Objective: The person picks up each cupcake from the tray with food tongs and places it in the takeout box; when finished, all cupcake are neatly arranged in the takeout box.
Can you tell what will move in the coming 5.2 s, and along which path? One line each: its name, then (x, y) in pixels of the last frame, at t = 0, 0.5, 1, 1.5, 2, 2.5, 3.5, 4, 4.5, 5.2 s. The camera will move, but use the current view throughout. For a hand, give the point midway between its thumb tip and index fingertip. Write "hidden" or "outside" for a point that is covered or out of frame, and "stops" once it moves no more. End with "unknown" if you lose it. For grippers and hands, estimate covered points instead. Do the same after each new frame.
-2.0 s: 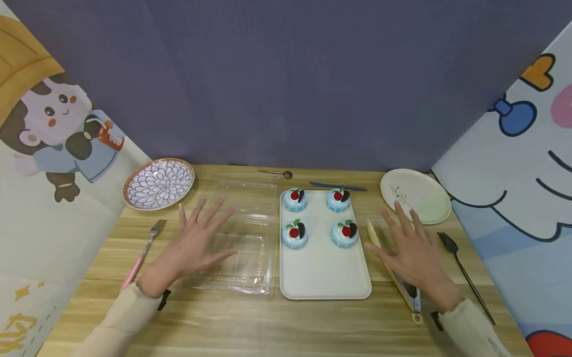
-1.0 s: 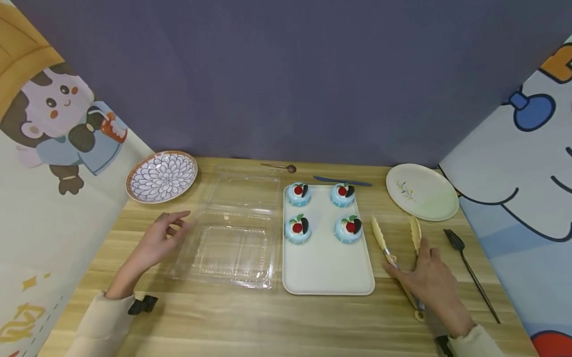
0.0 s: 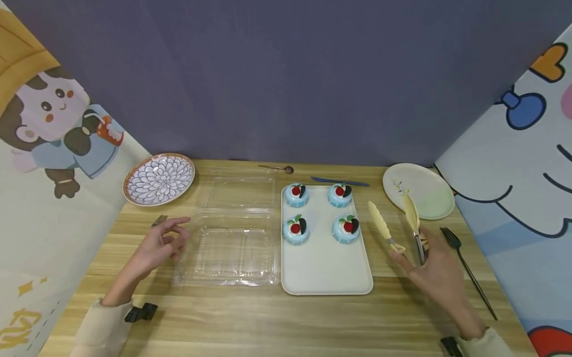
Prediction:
yellow-tipped food tongs: (410, 252) (395, 253) (392, 257) (391, 257) (388, 249) (342, 235) (249, 241) (249, 238) (255, 235) (333, 204)
blue cupcake with cherry: (346, 230) (346, 230) (346, 230) (347, 229) (343, 219) (295, 212) (213, 243) stops
right hand: (412, 241) (395, 249) (389, 255) (388, 256) (385, 247) (342, 236) (248, 242) (247, 240) (253, 237) (339, 206)

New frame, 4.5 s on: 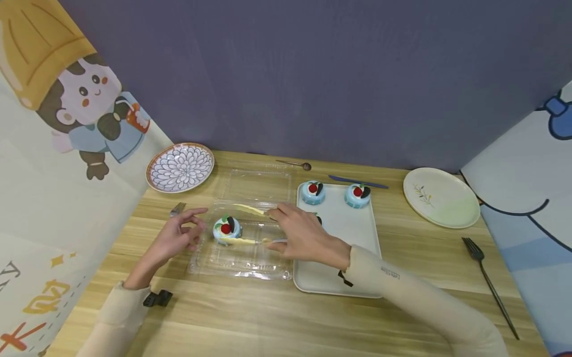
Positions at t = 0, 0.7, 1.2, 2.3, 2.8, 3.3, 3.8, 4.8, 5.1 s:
yellow-tipped food tongs: (270, 229) (352, 205) (405, 217) (395, 223) (393, 221) (329, 240) (288, 249) (277, 247) (278, 247)
blue cupcake with cherry: (357, 196) (357, 196) (357, 196) (356, 199) (344, 191) (279, 221) (246, 249) (237, 254) (237, 254)
right hand: (268, 231) (356, 206) (407, 217) (398, 223) (392, 222) (330, 241) (289, 252) (277, 252) (278, 250)

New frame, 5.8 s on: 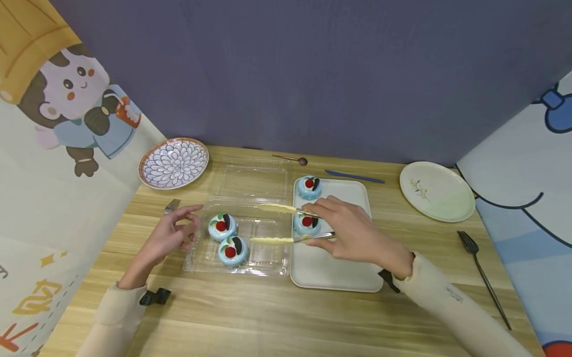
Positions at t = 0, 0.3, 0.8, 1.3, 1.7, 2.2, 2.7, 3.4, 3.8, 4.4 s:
yellow-tipped food tongs: (306, 225) (340, 222) (359, 237) (351, 236) (354, 240) (358, 232) (318, 229) (292, 228) stops
blue cupcake with cherry: (307, 224) (307, 224) (307, 224) (307, 224) (311, 228) (312, 215) (270, 216) (251, 225) stops
right hand: (307, 229) (342, 224) (362, 237) (354, 238) (358, 242) (361, 235) (321, 232) (292, 230) stops

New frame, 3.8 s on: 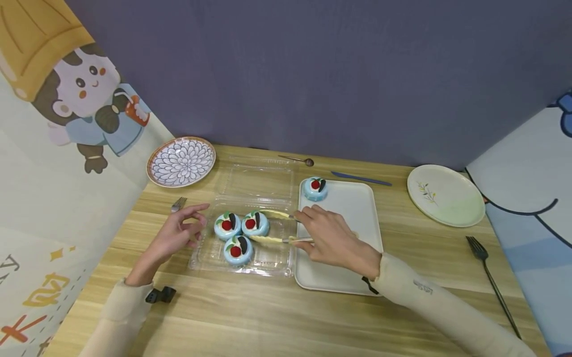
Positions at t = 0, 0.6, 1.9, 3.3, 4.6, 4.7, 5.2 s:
yellow-tipped food tongs: (296, 229) (299, 232) (355, 204) (361, 226) (312, 252) (311, 251) (305, 248)
blue cupcake with cherry: (316, 188) (316, 188) (316, 188) (319, 212) (268, 249) stops
right hand: (295, 231) (298, 233) (360, 203) (363, 228) (315, 256) (313, 255) (306, 251)

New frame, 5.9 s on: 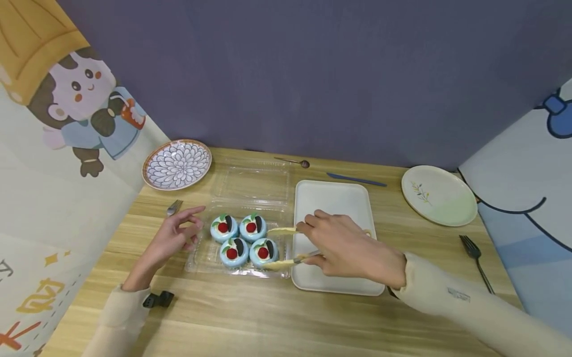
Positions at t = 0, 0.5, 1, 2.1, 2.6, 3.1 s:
yellow-tipped food tongs: (305, 245) (341, 234) (398, 230) (421, 257) (424, 260) (426, 261)
right hand: (305, 248) (342, 235) (402, 231) (427, 257) (430, 260) (432, 258)

